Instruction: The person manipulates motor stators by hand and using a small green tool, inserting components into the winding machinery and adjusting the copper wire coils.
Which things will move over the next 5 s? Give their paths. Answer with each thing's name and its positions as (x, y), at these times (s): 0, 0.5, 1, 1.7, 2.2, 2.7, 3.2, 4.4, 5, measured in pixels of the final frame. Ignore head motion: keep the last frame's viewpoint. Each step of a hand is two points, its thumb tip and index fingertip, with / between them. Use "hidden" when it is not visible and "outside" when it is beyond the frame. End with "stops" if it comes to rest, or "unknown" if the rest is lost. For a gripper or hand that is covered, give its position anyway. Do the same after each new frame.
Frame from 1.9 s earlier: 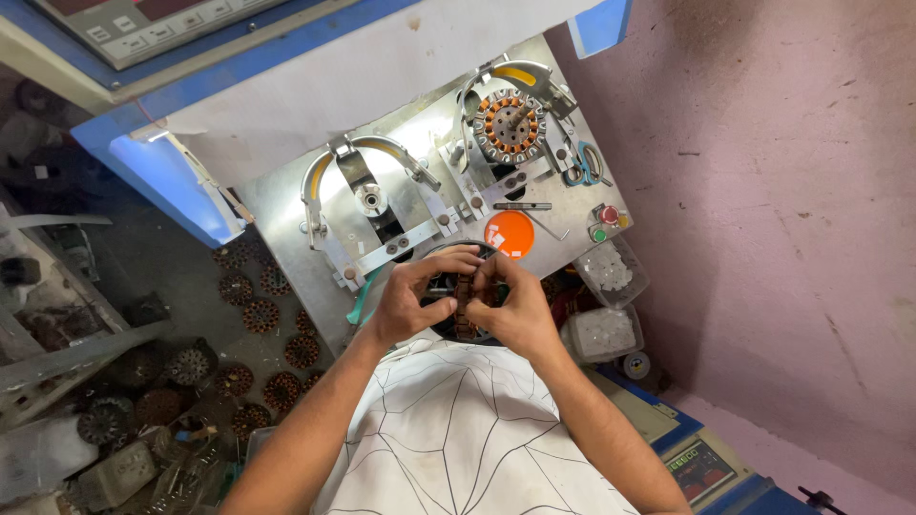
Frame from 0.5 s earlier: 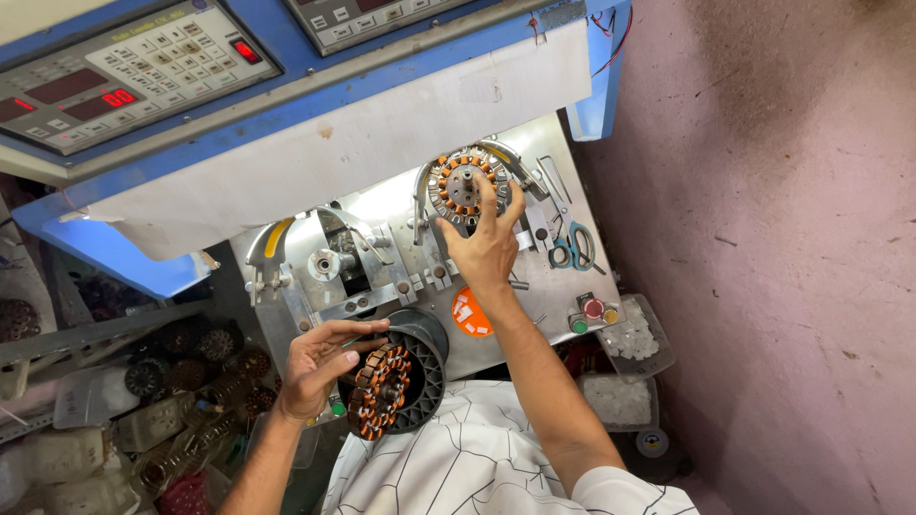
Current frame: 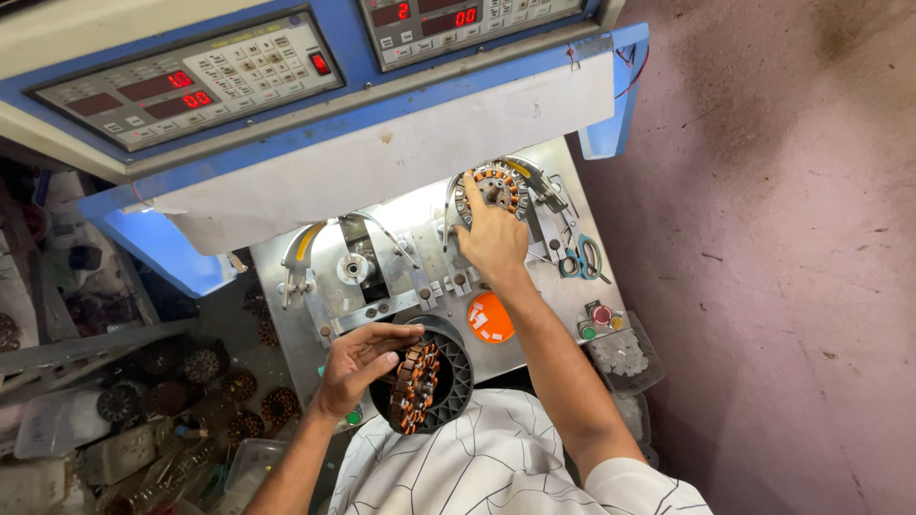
copper-wound stator with shaft: (414, 383) (412, 380) (425, 390) (427, 385) (429, 396) (427, 389) stops
green-handled screwdriver: hidden (512, 237) (515, 410) (427, 415) (445, 454) (439, 461) (435, 459) (556, 411) (539, 433)
left hand: (393, 357)/(407, 330) (423, 441)/(424, 325) (431, 452)/(428, 334) (417, 434)/(434, 350) (427, 437)/(443, 365) (415, 402)/(434, 384) (415, 399)/(434, 381) (414, 389)/(433, 369) (406, 372)/(427, 340)
right hand: (457, 229)/(471, 174) (495, 248)/(501, 206) (504, 407)/(560, 392) (428, 412)/(422, 407) (436, 429)/(460, 466) (434, 439)/(443, 494) (428, 438)/(444, 485) (527, 394)/(558, 393) (508, 335)/(518, 333)

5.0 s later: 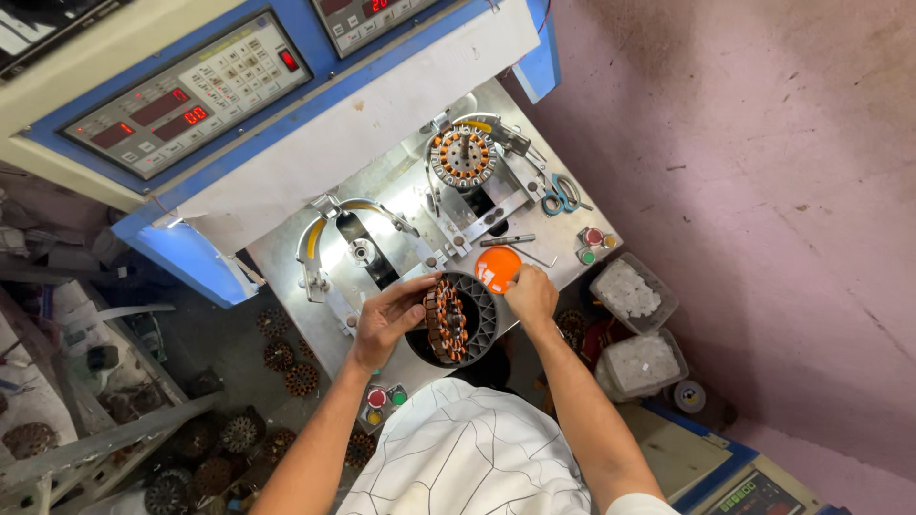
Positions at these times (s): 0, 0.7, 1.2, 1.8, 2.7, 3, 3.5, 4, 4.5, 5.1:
green-handled screwdriver: (549, 310) (542, 340) (521, 359) (508, 366) (487, 342) (473, 349) (466, 338) (499, 305) (493, 296) (491, 310)
small white insulation piece: hidden (495, 326) (482, 336) (467, 347) (456, 317) (451, 315) (450, 317) (460, 318) hidden hidden
left hand: (422, 311)/(432, 282) (489, 340)/(485, 320) (482, 352)/(483, 349) (463, 358)/(459, 345) (444, 328)/(450, 301) (441, 326)/(449, 299) (446, 321)/(452, 300) (442, 326)/(450, 290) (439, 337)/(444, 294) (433, 325)/(447, 295)
right hand: (509, 284)/(517, 279) (509, 330)/(518, 319) (501, 352)/(500, 344) (474, 357)/(478, 344) (462, 324)/(466, 316) (457, 322)/(460, 314) (452, 329)/(451, 315) (468, 325)/(465, 313) stops

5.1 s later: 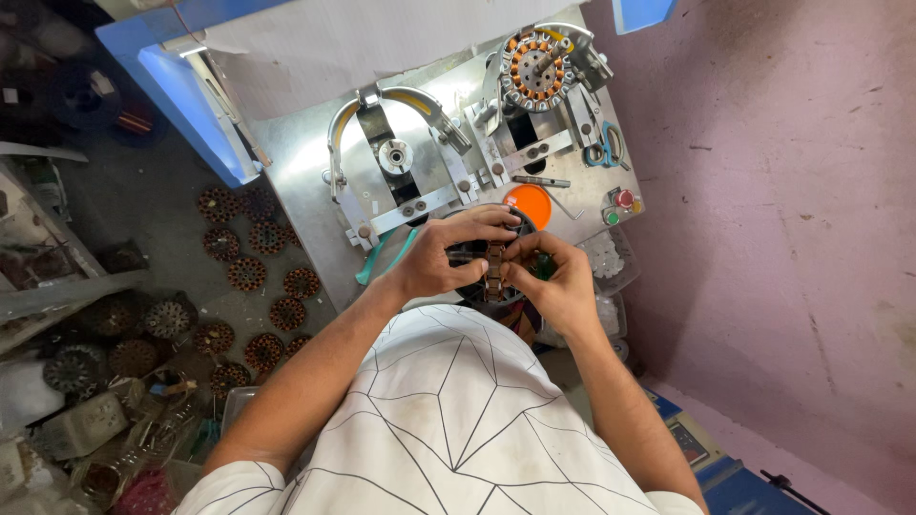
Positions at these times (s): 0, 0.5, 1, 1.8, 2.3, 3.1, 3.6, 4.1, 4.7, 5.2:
copper-wound stator with shaft: (494, 266) (500, 255) (509, 259) (509, 264) (505, 265) (504, 264) (504, 271) (516, 285) (504, 249) (504, 249)
green-handled screwdriver: (542, 265) (601, 268) (568, 313) (539, 284) (575, 258) (544, 231) (553, 233) (562, 235) (567, 321) (550, 317)
small white insulation piece: hidden hidden hidden hidden hidden hidden hidden (546, 224) (535, 299) (509, 286)
left hand: (478, 265)/(507, 237) (505, 306)/(517, 206) (498, 271)/(528, 239) (499, 276)/(520, 253) (496, 263)/(519, 246) (478, 231)/(496, 192) (491, 235)/(502, 216) (538, 255)/(544, 234) (524, 298)/(528, 289) (499, 290)/(503, 277)
right hand: (505, 270)/(508, 260) (611, 268)/(632, 253) (538, 297)/(598, 316) (529, 284)/(550, 300) (545, 257)/(598, 240) (534, 227)/(539, 220) (526, 229)/(528, 219) (545, 225)/(553, 224) (544, 303)/(548, 294) (511, 294)/(520, 284)

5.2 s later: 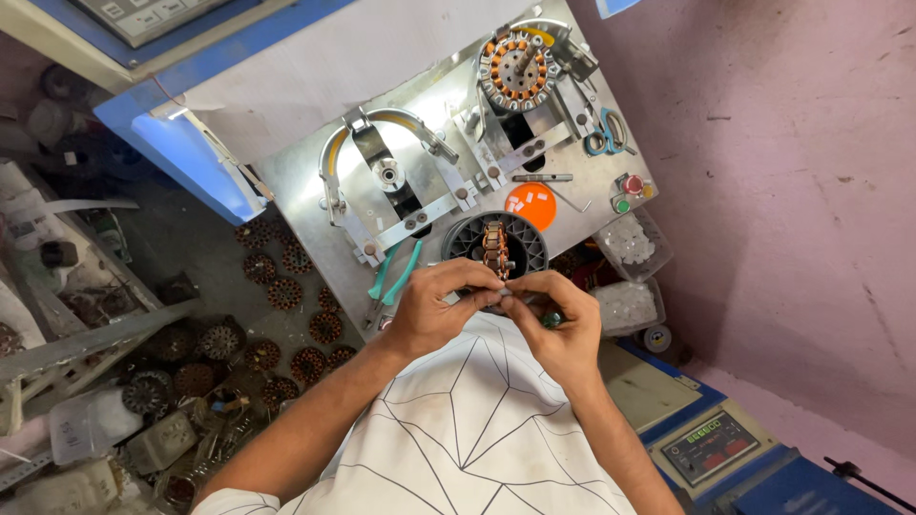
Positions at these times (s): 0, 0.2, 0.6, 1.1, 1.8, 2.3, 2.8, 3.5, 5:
copper-wound stator with shaft: (495, 255) (495, 255) (494, 269) (498, 271) (496, 276) (496, 274) (488, 276) (494, 276) (496, 284)
green-handled screwdriver: (550, 318) (539, 314) hidden hidden (536, 277) (535, 261) (548, 260) (528, 263) (595, 276)
small white insulation piece: (504, 292) (498, 289) (505, 273) (504, 271) (502, 270) (500, 274) (499, 278) hidden hidden
left hand: (494, 297)/(495, 284) (495, 289)/(495, 276) (488, 279)/(510, 250) (490, 271)/(510, 250) (492, 271)/(509, 248) (490, 273)/(506, 250) (483, 296)/(503, 253) (480, 291)/(503, 248) (513, 332)/(512, 236)
right hand: (508, 299)/(515, 288) (506, 291)/(509, 283) (512, 280)/(518, 275) (509, 284)/(511, 272) (509, 281)/(511, 266) (509, 281)/(515, 268) (509, 280)/(509, 270) (500, 280)/(502, 270) (620, 262)/(625, 261)

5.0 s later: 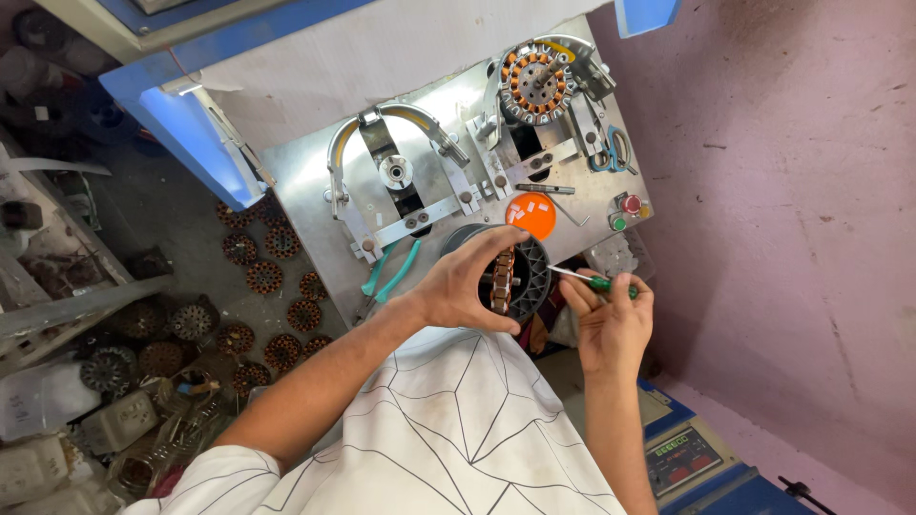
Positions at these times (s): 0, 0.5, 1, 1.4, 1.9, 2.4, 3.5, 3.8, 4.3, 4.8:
copper-wound stator with shaft: (502, 279) (502, 268) (509, 270) (506, 275) (508, 276) (508, 279) (524, 277) stops
green-handled screwdriver: (595, 282) (587, 305) (574, 317) (549, 299) (563, 279) (564, 238) (585, 226) (644, 338) (594, 362) (558, 337)
small white insulation piece: hidden hidden hidden hidden hidden hidden (559, 212) (605, 300) (567, 341) (528, 314)
left hand: (512, 328)/(524, 233) (520, 310)/(509, 212) (512, 296)/(531, 235) (500, 286)/(521, 256) (502, 273)/(521, 253) (503, 275)/(519, 257) (540, 246)/(537, 229) (598, 298)/(598, 290) (555, 336)/(570, 336) (520, 311)/(526, 305)
right hand: (622, 271)/(626, 270) (552, 292)/(628, 293) (543, 300)/(609, 314) (533, 291)/(572, 299) (535, 272)/(597, 255) (538, 259)/(578, 223) (562, 221)/(567, 217) (604, 313)/(623, 298) (572, 349)/(579, 338) (533, 321)/(541, 311)

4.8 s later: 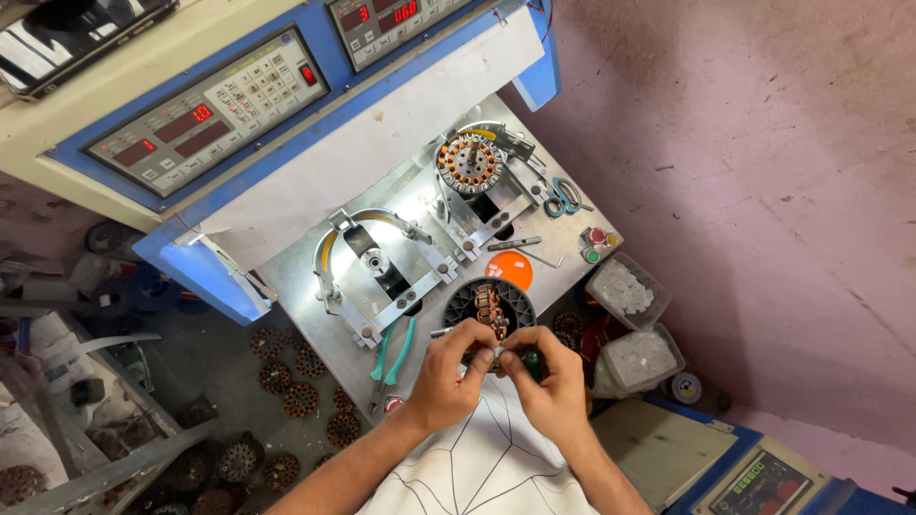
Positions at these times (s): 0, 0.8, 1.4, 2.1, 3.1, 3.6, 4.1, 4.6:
green-handled screwdriver: (532, 363) (520, 339) (508, 341) (528, 307) (529, 308) (526, 307) (527, 315) (529, 317)
small white insulation piece: (498, 351) (487, 318) (484, 320) (490, 323) hidden hidden hidden hidden
left hand: (489, 349)/(490, 343) (462, 322)/(466, 287) (473, 331)/(483, 300) (474, 326)/(484, 297) (477, 347)/(483, 302) (478, 346)/(484, 303) stops
right hand: (507, 356)/(510, 344) (493, 325)/(498, 317) (488, 327)/(488, 318) (499, 329)/(498, 318) (503, 329)/(504, 326) stops

